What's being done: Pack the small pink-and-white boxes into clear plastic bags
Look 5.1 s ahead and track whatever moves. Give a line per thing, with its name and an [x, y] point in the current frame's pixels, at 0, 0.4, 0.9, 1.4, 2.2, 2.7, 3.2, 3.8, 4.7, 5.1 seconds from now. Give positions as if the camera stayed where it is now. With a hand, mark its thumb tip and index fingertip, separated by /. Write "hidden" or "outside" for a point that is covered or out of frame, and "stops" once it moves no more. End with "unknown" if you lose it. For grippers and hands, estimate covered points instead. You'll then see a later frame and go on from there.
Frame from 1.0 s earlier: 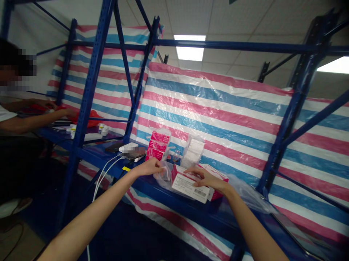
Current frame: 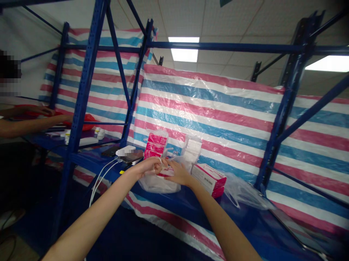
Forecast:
pink-and-white box: [163, 181] [164, 182] [169, 183] [171, 185] [174, 186] [173, 188] [173, 188] [170, 189] [174, 179] [174, 179]
clear plastic bag: [159, 179] [164, 169] [170, 167] [170, 176] [173, 180] [172, 181] [171, 182] [168, 186] [175, 176] [174, 176]
left hand: [162, 162]/[164, 166] [146, 139]/[150, 140] [165, 131]/[167, 133] [193, 147]/[196, 145] [181, 164]/[184, 160] [180, 156]/[184, 159] [174, 160]/[174, 164] [153, 172]/[156, 169] [171, 170]/[170, 164] [169, 171]/[172, 165]
right hand: [166, 180]/[165, 159] [194, 161]/[186, 156] [203, 143]/[199, 146] [185, 143]/[183, 145] [192, 151]/[186, 154] [187, 162]/[180, 162] [189, 167]/[185, 164] [197, 190]/[194, 189] [178, 171]/[180, 169] [179, 171]/[179, 171]

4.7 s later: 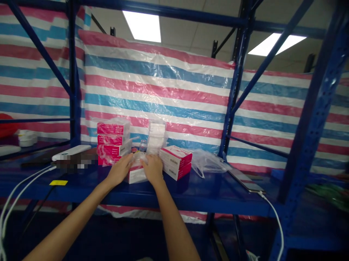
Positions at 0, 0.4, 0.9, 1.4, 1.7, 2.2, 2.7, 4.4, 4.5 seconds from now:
pink-and-white box: [139, 170] [137, 170] [139, 170] [139, 171] [138, 171] [145, 171] [145, 172] [118, 120] [116, 121]
clear plastic bag: [139, 166] [138, 166] [139, 167] [138, 168] [138, 169] [143, 168] [141, 168] [110, 114] [108, 115]
left hand: [133, 161]/[134, 154] [130, 162]/[136, 156] [141, 168]/[138, 156] [141, 169]/[142, 159] [141, 168]/[144, 162] [137, 164]/[143, 161] [130, 159]/[134, 156] unknown
right hand: [141, 160]/[144, 157] [142, 160]/[144, 160] [143, 160]/[145, 161] [143, 160]/[145, 161] [143, 161]/[144, 157] [145, 171]/[139, 158] [145, 162]/[148, 161] [108, 102]/[116, 107] [107, 100]/[116, 107]

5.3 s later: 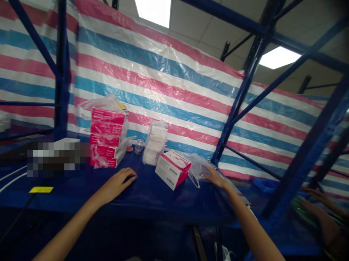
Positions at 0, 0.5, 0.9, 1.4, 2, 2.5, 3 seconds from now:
clear plastic bag: [197, 167] [197, 168] [198, 169] [215, 185] [159, 196] [117, 225] [121, 205]
left hand: [136, 177]/[138, 178] [136, 177]/[137, 178] [135, 177]/[136, 177] [204, 235]/[219, 224] [140, 194]/[145, 193] [94, 193]/[96, 193] [78, 195]/[83, 195]
right hand: [203, 173]/[202, 164] [202, 167]/[199, 167] [204, 169]/[200, 169] [230, 167]/[222, 159] [166, 180]/[177, 157] [114, 212]/[134, 177] [144, 213]/[135, 197]

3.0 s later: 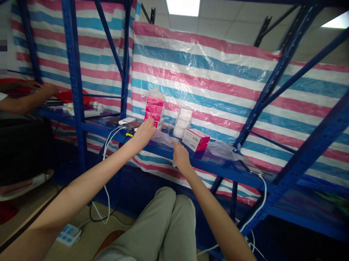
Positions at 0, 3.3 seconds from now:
left hand: [152, 129]/[152, 132] [163, 146]/[163, 143]

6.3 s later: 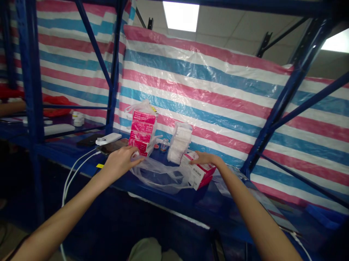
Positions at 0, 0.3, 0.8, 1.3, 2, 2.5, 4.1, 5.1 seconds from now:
clear plastic bag: [160, 175] [159, 176] [147, 170] [152, 173] [157, 166] [158, 164] [162, 168] [160, 169]
pink-and-white box: [198, 164] [203, 162] [170, 162] [154, 166] [157, 166] [158, 166] [157, 172] [157, 172]
left hand: [142, 157]/[137, 155] [141, 157]/[135, 151] [140, 147]/[144, 154] [142, 150]/[147, 150] [144, 148]/[144, 155] [141, 161]/[137, 157] [166, 161]/[165, 164] [167, 155]/[165, 161]
right hand: [191, 162]/[192, 154] [203, 161]/[201, 146] [179, 171]/[178, 140] [157, 173]/[152, 151] [154, 175]/[146, 160] [176, 175]/[172, 166] [176, 150]/[171, 150] [172, 162]/[164, 159]

